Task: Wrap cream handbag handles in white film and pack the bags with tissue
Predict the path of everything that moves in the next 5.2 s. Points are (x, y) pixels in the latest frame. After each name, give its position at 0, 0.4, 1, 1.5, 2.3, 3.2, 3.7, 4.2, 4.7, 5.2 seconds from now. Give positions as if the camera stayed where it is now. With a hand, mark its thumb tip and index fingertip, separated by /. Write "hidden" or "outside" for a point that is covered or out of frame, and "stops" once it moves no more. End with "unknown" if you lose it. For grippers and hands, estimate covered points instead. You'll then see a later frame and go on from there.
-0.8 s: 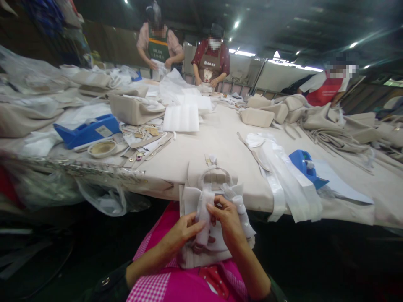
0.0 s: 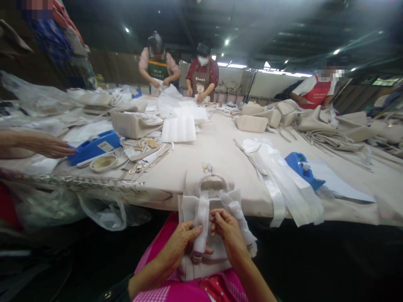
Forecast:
strap wrapped in white film: (201, 225) (197, 222) (189, 223) (186, 223) (188, 213) (185, 221) (185, 220) (181, 220) (179, 224) (176, 223)
left hand: (206, 226)/(210, 229) (202, 223)/(208, 228) (191, 217)/(195, 226) (176, 206)/(192, 224) (182, 239)/(189, 226) (181, 237)/(192, 225) (183, 237)/(193, 222) (181, 237)/(174, 211) (180, 241)/(172, 222) unknown
right hand: (215, 212)/(212, 215) (210, 211)/(207, 214) (193, 201)/(194, 205) (191, 202)/(195, 207) (196, 203)/(195, 203) (196, 222)/(197, 230) (197, 218)/(194, 209) (186, 226)/(193, 201) (187, 233)/(188, 211) (187, 237)/(183, 214)

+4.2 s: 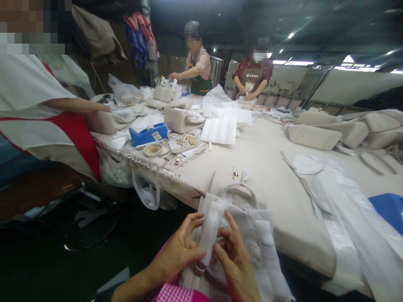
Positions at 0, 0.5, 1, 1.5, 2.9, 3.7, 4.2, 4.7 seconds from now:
strap wrapped in white film: (211, 231) (208, 234) (205, 231) (200, 231) (226, 234) (221, 196) (186, 196) (207, 287)
left hand: (209, 251)/(204, 217) (208, 255)/(200, 227) unknown
right hand: (216, 240)/(226, 213) (215, 248)/(219, 222) (213, 251)/(215, 225) (225, 243)/(210, 226) (238, 218)/(231, 207) (238, 162)/(235, 149) (226, 177)/(225, 169) (239, 187)/(239, 186)

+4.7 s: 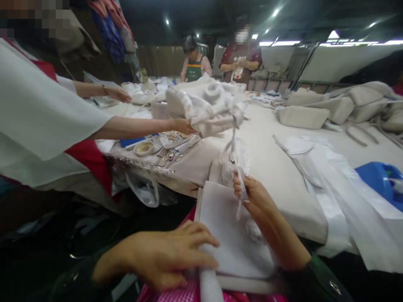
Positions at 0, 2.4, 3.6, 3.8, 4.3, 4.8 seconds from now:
strap wrapped in white film: (209, 273) (284, 185) (220, 132) (219, 128) (222, 138) (233, 142)
cream handbag with coiled wrapped straps: (205, 107) (255, 130) (261, 123) stops
left hand: (199, 267)/(227, 259) (250, 134)/(249, 136) (228, 123)/(226, 124) (231, 133)/(230, 130) (223, 132)/(228, 135) (231, 146)/(233, 143)
right hand: (234, 174)/(234, 173) (298, 209)/(285, 218) (236, 138)/(230, 145) (235, 137)/(228, 149) (235, 148)/(230, 152) (239, 146)/(234, 150)

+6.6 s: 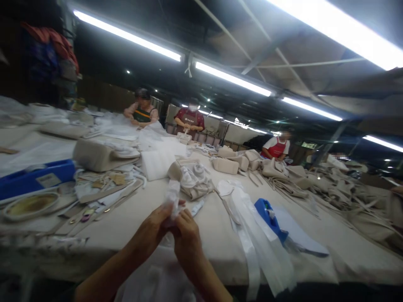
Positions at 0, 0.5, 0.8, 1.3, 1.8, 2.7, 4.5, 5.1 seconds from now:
strap wrapped in white film: (173, 201) (173, 211) (170, 220) (171, 232) (165, 244) (162, 259) outside outside
left hand: (174, 207)/(182, 203) (178, 216)/(179, 204) (177, 218)/(180, 212) (179, 223)/(178, 214) (173, 221)/(180, 229) (173, 223)/(176, 234) unknown
right hand: (170, 225)/(169, 231) (171, 232)/(166, 227) (170, 241)/(164, 239) (168, 249)/(167, 246) (166, 255)/(158, 246) (161, 267)/(160, 264) outside/(162, 275) outside/(160, 298)

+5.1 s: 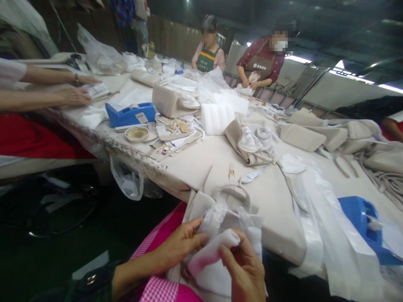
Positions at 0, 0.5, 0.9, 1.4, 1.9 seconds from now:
strap wrapped in white film: (212, 247) (214, 250) (213, 237) (210, 231) (209, 232)
left hand: (212, 235)/(220, 227) (211, 237)/(218, 235) (213, 250)/(217, 243) (214, 239)/(217, 240) (211, 239)/(212, 245)
right hand: (221, 246)/(222, 237) (222, 250)/(224, 246) (221, 231)/(221, 229) (221, 224)/(224, 224) (223, 230)/(223, 225)

